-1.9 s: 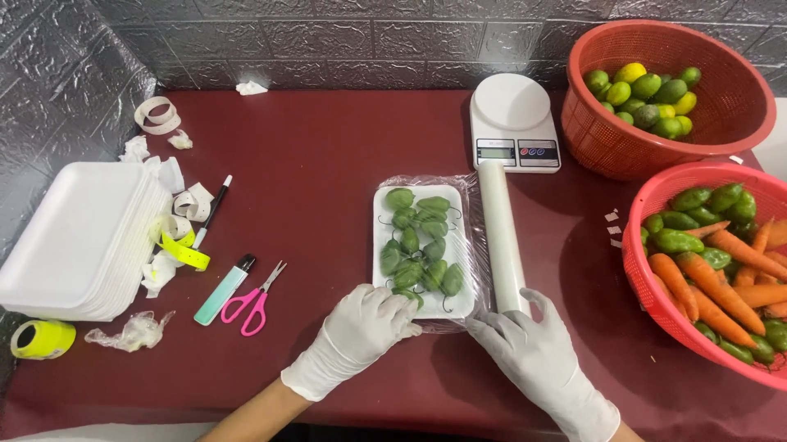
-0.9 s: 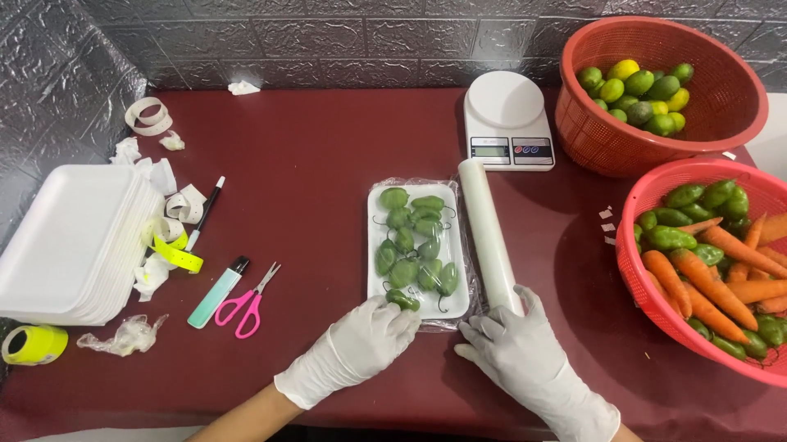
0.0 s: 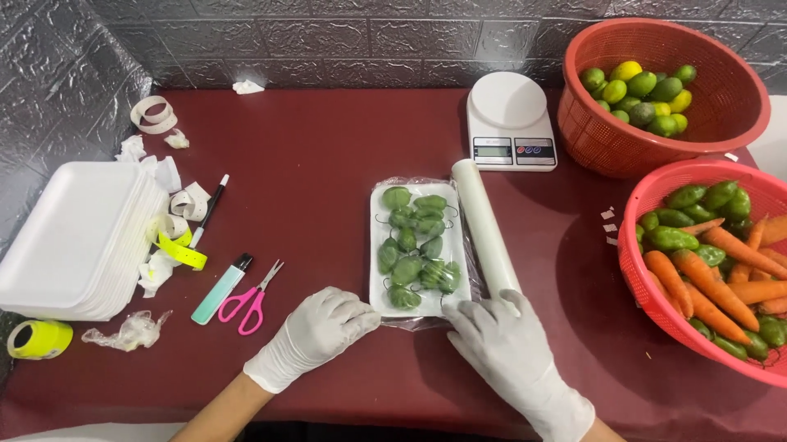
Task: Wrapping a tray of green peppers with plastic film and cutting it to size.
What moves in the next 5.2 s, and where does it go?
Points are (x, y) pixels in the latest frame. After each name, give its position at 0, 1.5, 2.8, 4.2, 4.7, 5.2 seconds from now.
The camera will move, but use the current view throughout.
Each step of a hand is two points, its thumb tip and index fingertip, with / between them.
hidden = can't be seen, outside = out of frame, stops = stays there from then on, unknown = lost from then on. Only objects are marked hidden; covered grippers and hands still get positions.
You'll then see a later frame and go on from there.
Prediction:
white foam tray of green peppers: (419, 250) (422, 247) (419, 250) (422, 250) (420, 258) (409, 288)
roll of plastic film: (487, 239) (503, 251) (500, 248) (504, 251) (502, 251) (435, 210)
left hand: (371, 314)/(371, 318) (414, 322)/(406, 322) (458, 243)/(460, 239) (482, 167)/(464, 143) (438, 182)/(438, 154) (365, 206)/(339, 182)
right hand: (450, 328)/(448, 304) (494, 282)/(491, 245) (494, 283)/(486, 243) (497, 287)/(488, 243) (496, 288)/(495, 245) (478, 236)/(464, 199)

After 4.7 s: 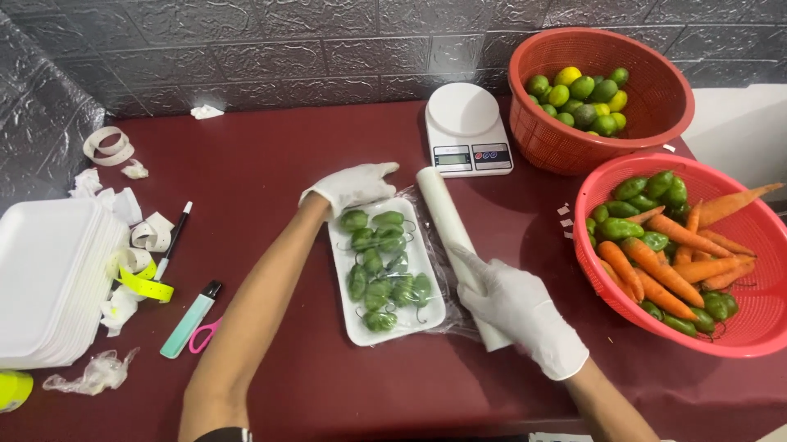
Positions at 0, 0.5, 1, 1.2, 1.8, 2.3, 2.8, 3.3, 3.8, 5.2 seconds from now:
white foam tray of green peppers: (386, 270) (378, 301) stops
roll of plastic film: (462, 257) (398, 222) (391, 217) (395, 216) stops
pink-handled scissors: (209, 330) (209, 330) (209, 330) (209, 330) (209, 330) (209, 330) (209, 330) (291, 333) (432, 312) (503, 245)
left hand: (398, 194)/(397, 167) (328, 225)/(301, 202) (308, 210)/(281, 189) (308, 213)/(272, 197) (322, 229)/(290, 203) (282, 209)/(277, 215) (242, 292)/(224, 294) (284, 302)/(277, 312) (414, 280)/(416, 276) (325, 213)/(341, 199)
right hand: (460, 293)/(457, 251) (441, 243)/(425, 209) (442, 229)/(440, 201) (462, 234)/(483, 226) (458, 257)/(473, 242) (491, 256)/(495, 244) (474, 261)/(481, 254) (416, 327)/(394, 316) (437, 316)/(414, 313) (524, 286)/(504, 255)

